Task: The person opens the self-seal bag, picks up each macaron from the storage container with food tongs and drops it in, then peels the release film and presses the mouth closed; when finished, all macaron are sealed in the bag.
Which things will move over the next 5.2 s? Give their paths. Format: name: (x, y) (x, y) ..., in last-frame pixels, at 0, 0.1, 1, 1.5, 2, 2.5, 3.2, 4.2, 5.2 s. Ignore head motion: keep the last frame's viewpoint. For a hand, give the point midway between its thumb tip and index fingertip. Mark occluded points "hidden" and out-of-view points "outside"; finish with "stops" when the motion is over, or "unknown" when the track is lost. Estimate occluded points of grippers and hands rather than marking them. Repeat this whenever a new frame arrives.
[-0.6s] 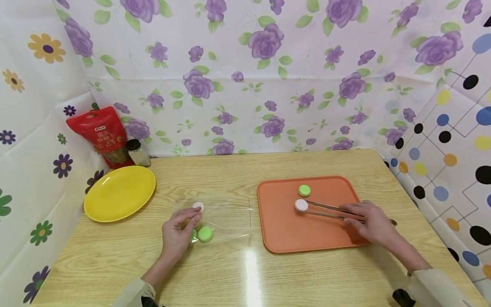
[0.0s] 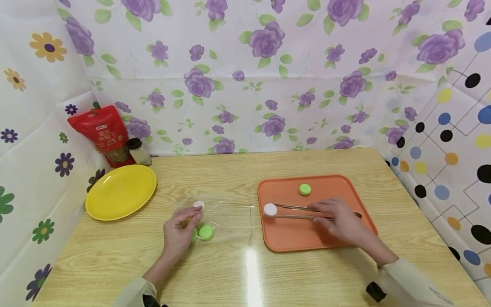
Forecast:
metal food tongs: (313, 213) (307, 213) (263, 214) (247, 215) (244, 217) (253, 216) (305, 217) (340, 203) (336, 205)
pale pink macaron: (270, 210) (265, 210) (224, 215) (211, 217) (207, 217) stops
green macaron: (305, 189) (305, 189) (305, 189) (305, 189) (305, 189) (305, 189) (305, 189) (305, 189) (296, 194)
right hand: (306, 213) (301, 212) (258, 212) (245, 213) (240, 214) (250, 214) (301, 214) (337, 202) (329, 203)

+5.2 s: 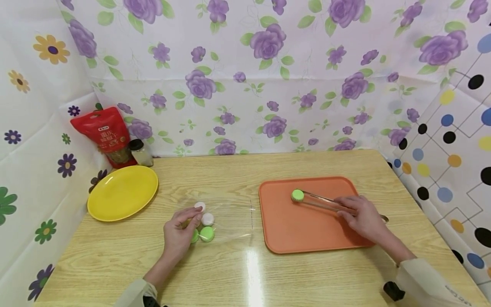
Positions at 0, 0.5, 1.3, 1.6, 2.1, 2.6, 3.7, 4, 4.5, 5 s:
metal food tongs: (338, 206) (317, 214) (268, 214) (259, 213) (250, 212) (246, 212) (325, 210) (349, 210) (383, 210) (390, 213)
green macaron: (298, 195) (274, 207) (231, 212) (222, 210) (215, 206) stops
right hand: (331, 205) (310, 212) (264, 213) (255, 211) (246, 211) (243, 211) (322, 211) (345, 211) (375, 210) (385, 212)

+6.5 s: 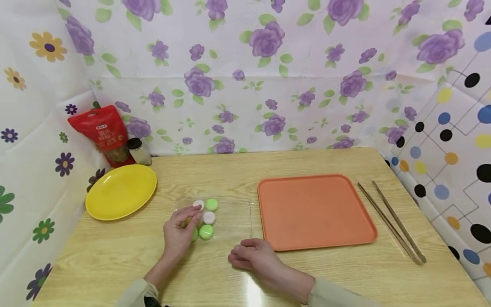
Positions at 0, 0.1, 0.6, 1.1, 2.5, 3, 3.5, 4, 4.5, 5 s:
clear self-seal bag: (219, 219) (219, 219) (219, 219) (220, 218) (224, 213) (230, 220) (237, 228) (253, 242) (259, 249) (260, 250)
pale pink macaron: (209, 217) (209, 217) (209, 217) (209, 218) (219, 217) (228, 226) (238, 243) (252, 264) (259, 272) (260, 273)
green macaron: (212, 205) (212, 205) (212, 205) (212, 205) (212, 206) (213, 226) (222, 241) (237, 261) (244, 269) (247, 268)
left hand: (198, 212) (199, 212) (200, 212) (197, 199) (215, 182) (200, 197) (196, 214) (210, 230) (217, 237) (225, 229)
right hand: (236, 244) (231, 241) (225, 234) (225, 233) (246, 227) (259, 207) (277, 205) (287, 221) (296, 234) (285, 217)

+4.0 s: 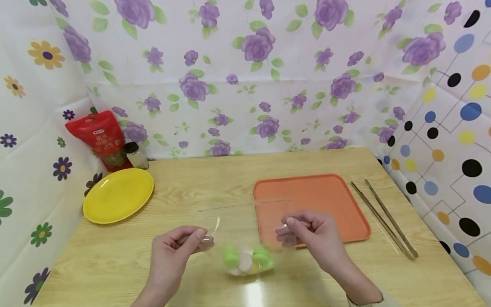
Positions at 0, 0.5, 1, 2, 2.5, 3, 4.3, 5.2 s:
clear self-seal bag: (247, 239) (253, 246) (254, 247) (254, 265) (254, 266) (253, 266) (259, 257) (263, 250)
pale pink macaron: (245, 260) (253, 268) (254, 269) stops
green macaron: (231, 258) (238, 266) (241, 265) stops
thin clear release film strip: hidden (253, 211) (253, 210) hidden hidden (237, 226) (256, 219) (336, 198)
left hand: (205, 228) (211, 235) (219, 228) (231, 234) (233, 234) (234, 234) (233, 234) (225, 230)
right hand: (280, 218) (289, 231) (276, 213) (229, 224) (232, 224) (232, 223) (258, 204) (377, 168)

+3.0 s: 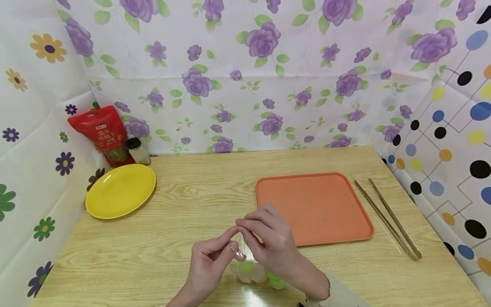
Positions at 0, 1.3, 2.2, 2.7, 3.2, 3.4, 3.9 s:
clear self-seal bag: (255, 265) (261, 256) (266, 250) stops
thin clear release film strip: (241, 227) (261, 220) (345, 201) (372, 235) (371, 248) (375, 242) (375, 242)
left hand: (236, 233) (236, 233) (227, 228) stops
right hand: (235, 222) (261, 203) (383, 168) (384, 203) (384, 218) (381, 216) (295, 222)

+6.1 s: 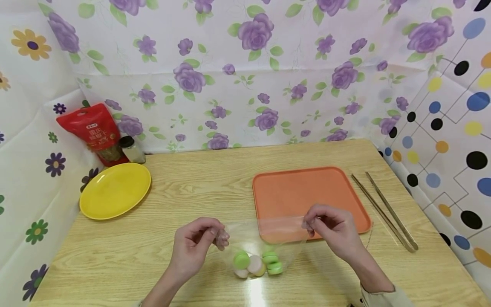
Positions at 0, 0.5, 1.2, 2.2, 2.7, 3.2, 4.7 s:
clear self-seal bag: (261, 245) (261, 245) (262, 245) (262, 244) (259, 256) (259, 251) (259, 250)
right hand: (304, 218) (305, 220) (305, 220) (292, 215) (231, 234) (243, 234) (293, 229)

